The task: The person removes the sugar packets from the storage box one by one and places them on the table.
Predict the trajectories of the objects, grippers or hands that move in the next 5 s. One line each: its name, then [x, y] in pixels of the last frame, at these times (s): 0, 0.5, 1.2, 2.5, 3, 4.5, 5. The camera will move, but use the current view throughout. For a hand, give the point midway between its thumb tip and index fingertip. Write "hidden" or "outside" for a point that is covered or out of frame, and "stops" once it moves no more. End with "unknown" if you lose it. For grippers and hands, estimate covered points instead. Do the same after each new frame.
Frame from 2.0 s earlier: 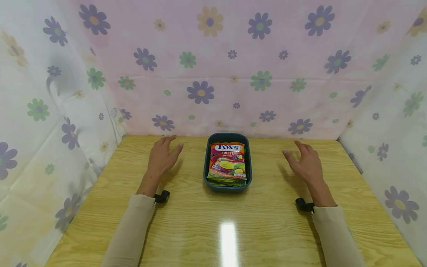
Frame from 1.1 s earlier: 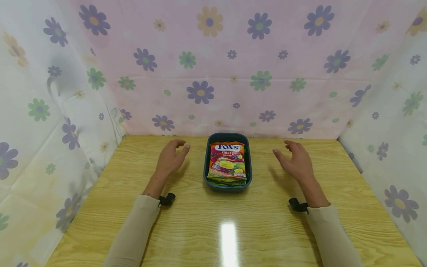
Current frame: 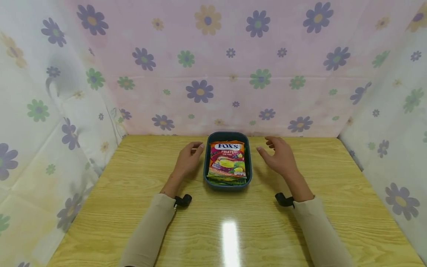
red Fox's Fruits candy packet: [227, 159] [227, 159] [227, 159] [227, 158] [226, 157] [245, 145] [256, 143]
right hand: [257, 143] [245, 143] [234, 150] [229, 149] [231, 147] [252, 137] [261, 133]

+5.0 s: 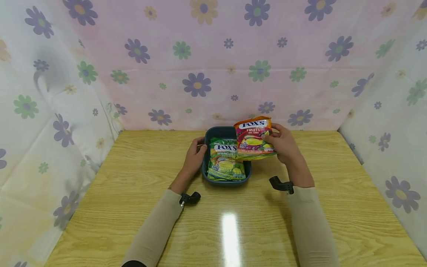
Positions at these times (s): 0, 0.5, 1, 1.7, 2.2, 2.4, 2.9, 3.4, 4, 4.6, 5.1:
red Fox's Fruits candy packet: [255, 138] [265, 138] [271, 139] [267, 144] stops
right hand: [261, 128] [272, 128] [278, 130] [274, 136] [273, 137] [273, 137] [275, 138] [279, 135] [271, 128] [255, 133] [244, 137]

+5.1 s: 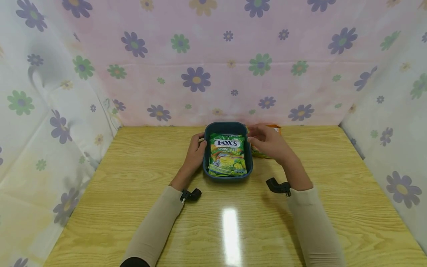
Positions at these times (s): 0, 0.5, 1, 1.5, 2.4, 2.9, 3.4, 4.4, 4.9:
right hand: [244, 133] [233, 142] [227, 145] [229, 145] [231, 145] [230, 150] [230, 148] stops

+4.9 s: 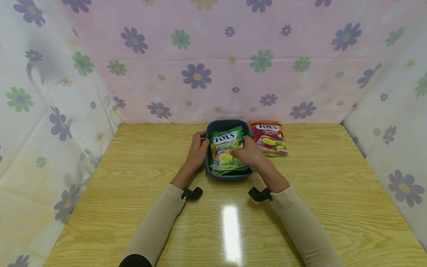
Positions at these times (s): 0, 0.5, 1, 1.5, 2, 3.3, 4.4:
green Fox's Spring Tea candy packet: [228, 148] [231, 147] [237, 144] [244, 139] [253, 134] [271, 128] [290, 126]
right hand: [232, 143] [233, 143] [238, 138] [248, 132] [256, 127] [278, 120] [298, 119]

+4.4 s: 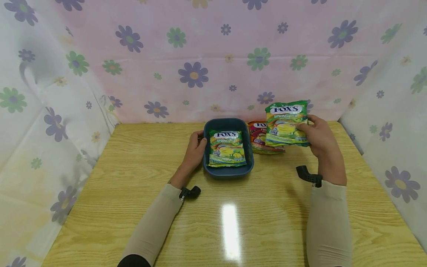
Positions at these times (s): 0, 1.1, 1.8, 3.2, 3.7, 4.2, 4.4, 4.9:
green Fox's Spring Tea candy packet: [288, 124] [299, 125] [303, 129] [302, 135] stops
right hand: [295, 117] [308, 119] [314, 122] [313, 131] [314, 132] [315, 132] [315, 132] [317, 128]

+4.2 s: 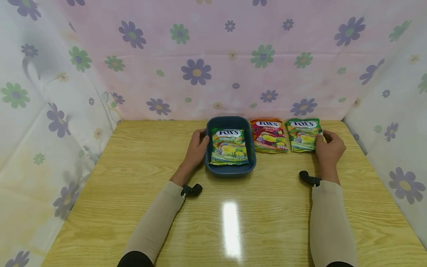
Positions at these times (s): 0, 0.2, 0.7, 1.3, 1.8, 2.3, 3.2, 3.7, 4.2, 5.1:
right hand: [319, 131] [318, 131] [320, 128] [315, 118] [306, 113] [300, 108] [272, 113] [259, 117] [249, 122] [232, 135]

